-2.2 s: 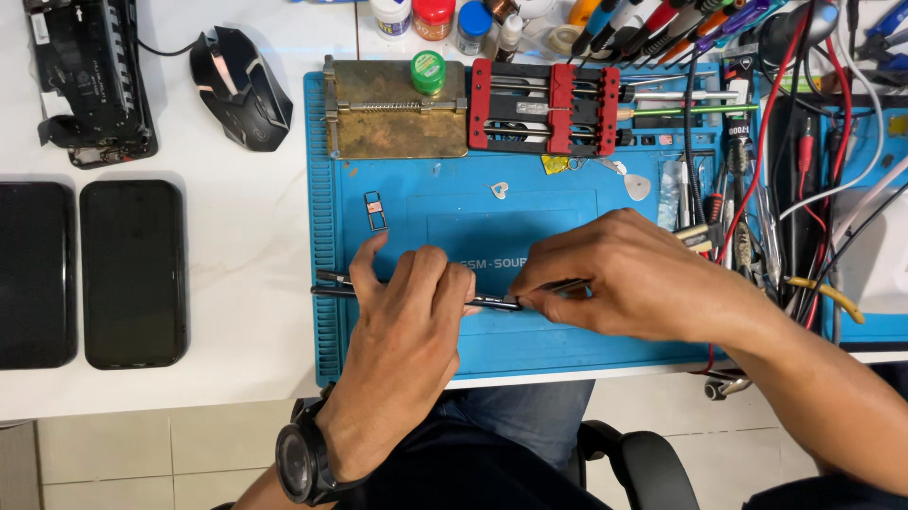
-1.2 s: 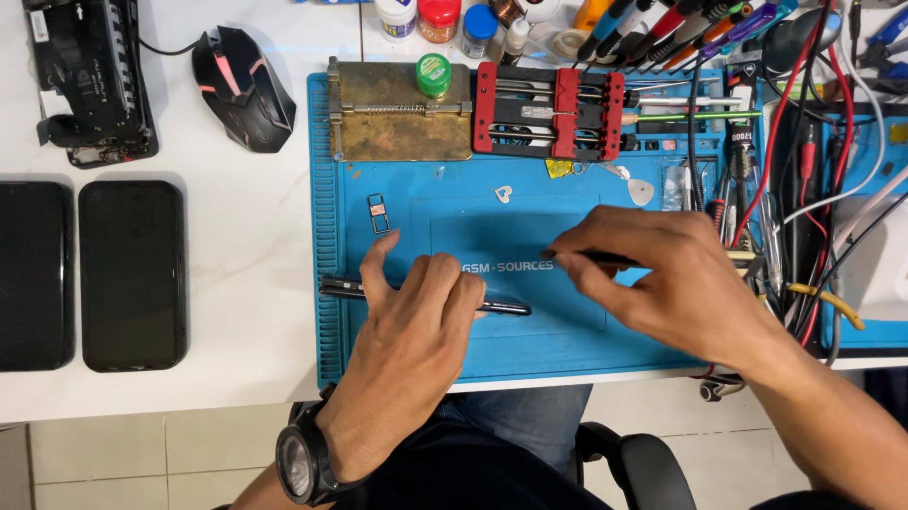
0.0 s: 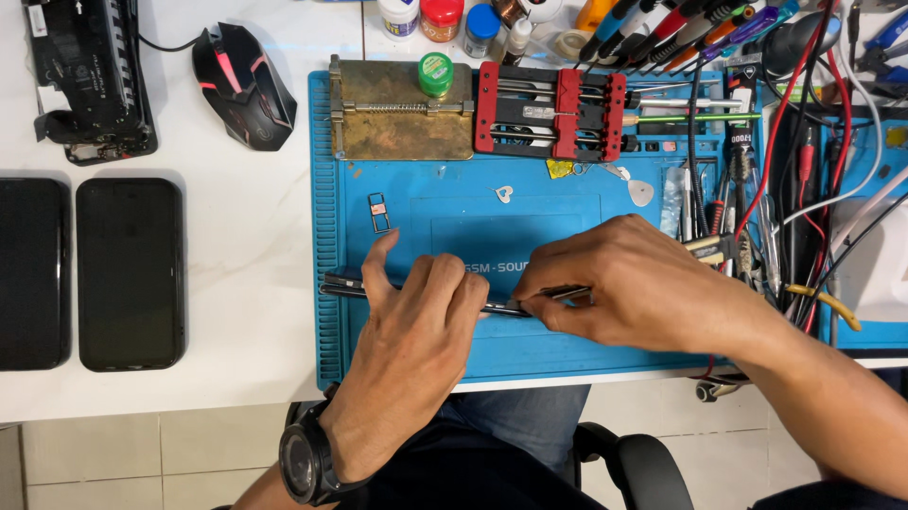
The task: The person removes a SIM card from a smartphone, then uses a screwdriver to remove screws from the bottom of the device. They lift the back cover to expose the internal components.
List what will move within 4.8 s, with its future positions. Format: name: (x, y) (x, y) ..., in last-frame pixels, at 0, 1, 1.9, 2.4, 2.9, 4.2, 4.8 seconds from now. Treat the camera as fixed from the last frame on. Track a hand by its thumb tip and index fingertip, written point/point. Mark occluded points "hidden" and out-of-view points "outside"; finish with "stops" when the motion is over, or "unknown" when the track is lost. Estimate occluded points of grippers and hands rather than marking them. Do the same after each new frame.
dark blue smartphone: (426, 296) (429, 281) (430, 277) (434, 273) (439, 279) (488, 354) (489, 375)
beige-handled metal tweezers: (621, 275) (619, 267) (638, 280) (632, 276) (639, 283) (671, 390) (678, 441)
left hand: (454, 293)/(467, 309) (449, 280)/(470, 298) (443, 287)/(472, 297) (526, 316)/(504, 291) (494, 284)/(499, 299) (557, 377)/(534, 383) (537, 413)/(538, 410)
right hand: (527, 305)/(525, 311) (539, 292)/(524, 298) (533, 295)/(529, 299) (541, 295)/(531, 295) (542, 297)/(537, 300) (605, 401)/(585, 371) (602, 443)/(587, 425)

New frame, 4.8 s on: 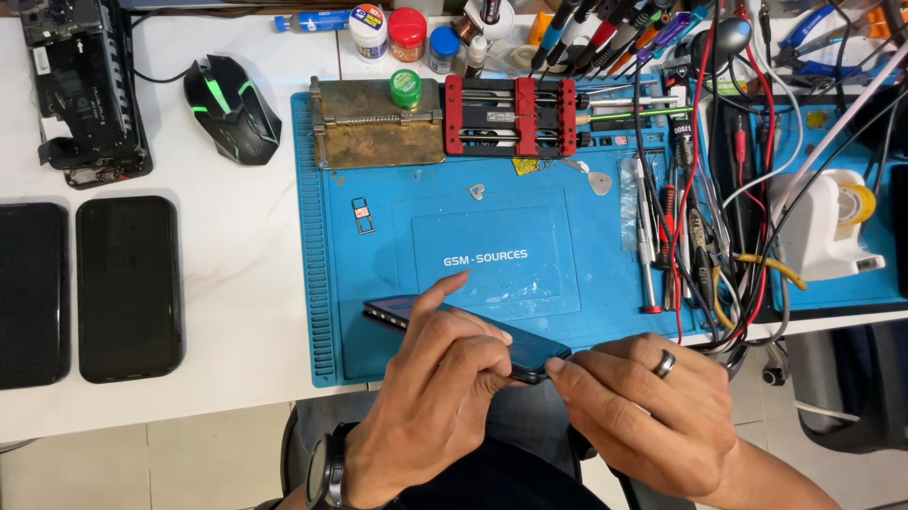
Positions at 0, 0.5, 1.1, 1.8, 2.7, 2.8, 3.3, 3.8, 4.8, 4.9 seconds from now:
dark blue smartphone: (467, 337) (463, 336) (460, 335) (459, 336) (455, 342) (455, 344) (461, 338) (349, 244) (381, 339) (382, 341)
beige-handled metal tweezers: (634, 371) (648, 360) (636, 372) (623, 385) (645, 367) (648, 367) (702, 314) (703, 237) (696, 263) (696, 263)
left hand: (512, 365)/(513, 364) (510, 357)/(513, 375) (502, 364)/(494, 368) (498, 374)/(497, 372) (488, 367)/(499, 392) (494, 370)/(500, 393) (494, 368)/(484, 369) (304, 197)/(296, 170) (230, 326)/(356, 229) (233, 321)/(350, 229)
right hand: (570, 383)/(556, 370) (571, 388)/(548, 373) (564, 380)/(553, 361) (557, 384)/(546, 375) (565, 414)/(531, 388) (562, 415)/(531, 391) (625, 310)/(620, 284) (674, 200)/(680, 161) (404, 390)/(395, 358) (402, 389)/(394, 359)

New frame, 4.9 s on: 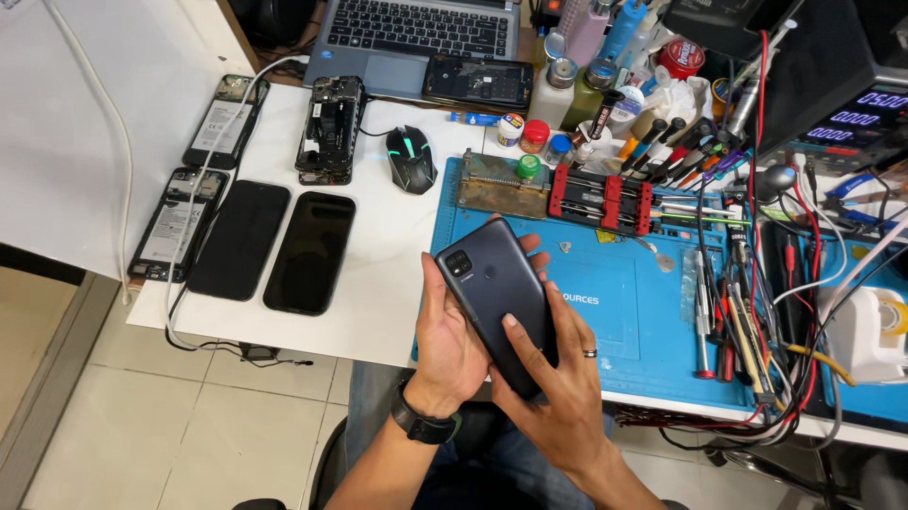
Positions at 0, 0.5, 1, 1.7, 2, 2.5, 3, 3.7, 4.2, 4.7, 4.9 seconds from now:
dark blue smartphone: (501, 305) (507, 307) (502, 301) (499, 300) (504, 300) (522, 310) (575, 312) (560, 331) (536, 316) (540, 306) (540, 306)
small black side-button strip: hidden hidden hidden hidden hidden (492, 343) (440, 300) (496, 234) stops
left hand: (423, 257)/(503, 223) (431, 260)/(497, 222) (428, 259)/(486, 226) (432, 255)/(479, 240) (428, 272)/(479, 239) (439, 302)/(473, 271) (406, 254)/(452, 232) (446, 193)/(483, 188) (516, 334)/(520, 271) (519, 343)/(525, 285) (510, 342)/(510, 282)
right hand: (495, 361)/(506, 319) (507, 367)/(516, 318) (516, 353)/(524, 297) (546, 312)/(533, 274) (514, 357)/(521, 284) (550, 358)/(535, 293) (614, 362)/(586, 294) (597, 379)/(572, 316) (576, 355)/(544, 303) (714, 335)/(727, 348) (726, 349)/(721, 342)

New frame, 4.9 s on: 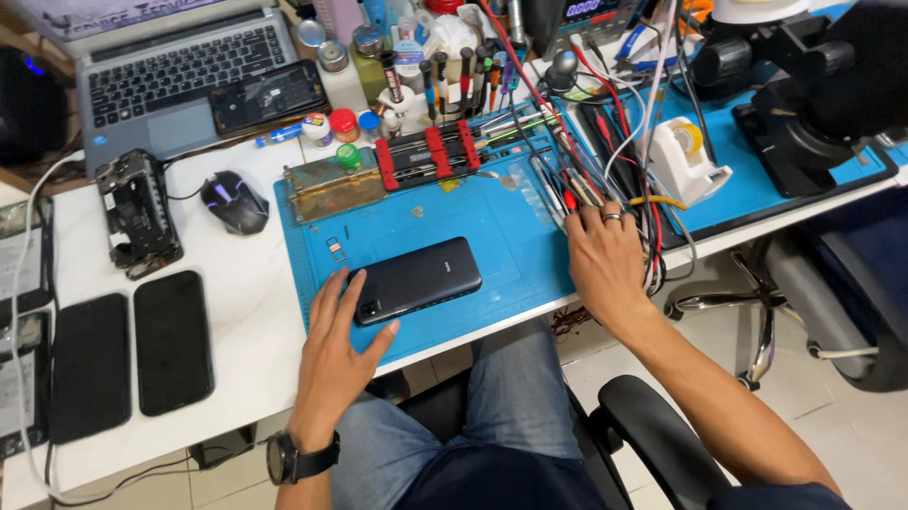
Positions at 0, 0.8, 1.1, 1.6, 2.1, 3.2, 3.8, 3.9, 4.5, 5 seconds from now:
silver screwdriver with red cap: (553, 198) (553, 198) (553, 198) (553, 198) (553, 198) (488, 174) (388, 283) stops
red and black screwdriver: (576, 210) (605, 200) (546, 232) (401, 287) (410, 276) hidden (506, 222) stops
left hand: (393, 324)/(365, 272) (368, 313)/(356, 269) (368, 313)/(356, 271) (473, 396)/(433, 334) (485, 392)/(445, 326) (483, 384)/(441, 325) (487, 389)/(440, 329) stops
right hand: (587, 232)/(581, 228) (636, 209)/(633, 189) (589, 229)/(597, 217) (409, 279)/(393, 244) (419, 266)/(402, 237) (485, 181)/(467, 176) (388, 282)/(364, 242) stops

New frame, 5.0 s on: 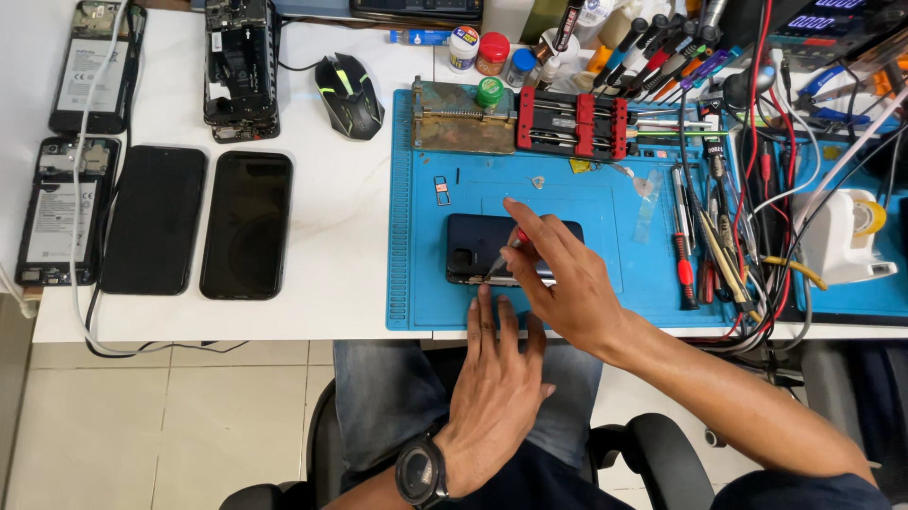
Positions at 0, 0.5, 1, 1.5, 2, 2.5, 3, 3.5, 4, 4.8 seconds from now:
silver screwdriver with red cap: (504, 256) (504, 251) (493, 247) (499, 250) (512, 251) (522, 153) (524, 150) (538, 190) (497, 252) (494, 248)
left hand: (552, 390)/(530, 316) (545, 395)/(532, 319) (540, 389)/(531, 319) (541, 373)/(532, 317) (545, 379)/(531, 318) (459, 186)/(453, 178) (471, 177)/(450, 189) (407, 246)/(427, 217) (536, 373)/(516, 337) (540, 375)/(516, 337)
right hand: (508, 254)/(509, 203) (495, 269)/(459, 238) (497, 264)/(467, 248) (485, 275)/(480, 244) (502, 260)/(502, 267) (500, 158)/(499, 161) (505, 161)/(507, 165) (526, 193)/(523, 199) (491, 253)/(494, 257) (486, 252)/(494, 261)

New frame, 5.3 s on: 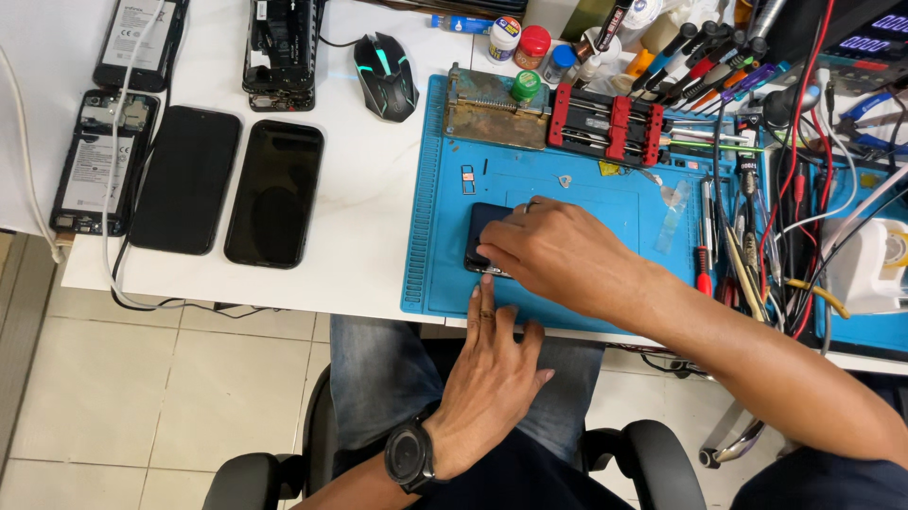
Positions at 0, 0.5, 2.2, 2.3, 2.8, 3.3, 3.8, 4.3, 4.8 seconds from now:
silver screwdriver with red cap: (508, 246) (514, 242) (515, 246) (520, 243) (534, 249) (547, 258) (573, 291) (527, 341) (538, 333)
right hand: (485, 251)/(500, 251) (503, 260)/(479, 237) (492, 252)/(503, 246) (498, 263)/(494, 241) (523, 261)/(522, 261) (538, 267)/(530, 262) (579, 300)/(563, 279) (515, 332)/(517, 317) (521, 315)/(516, 301)

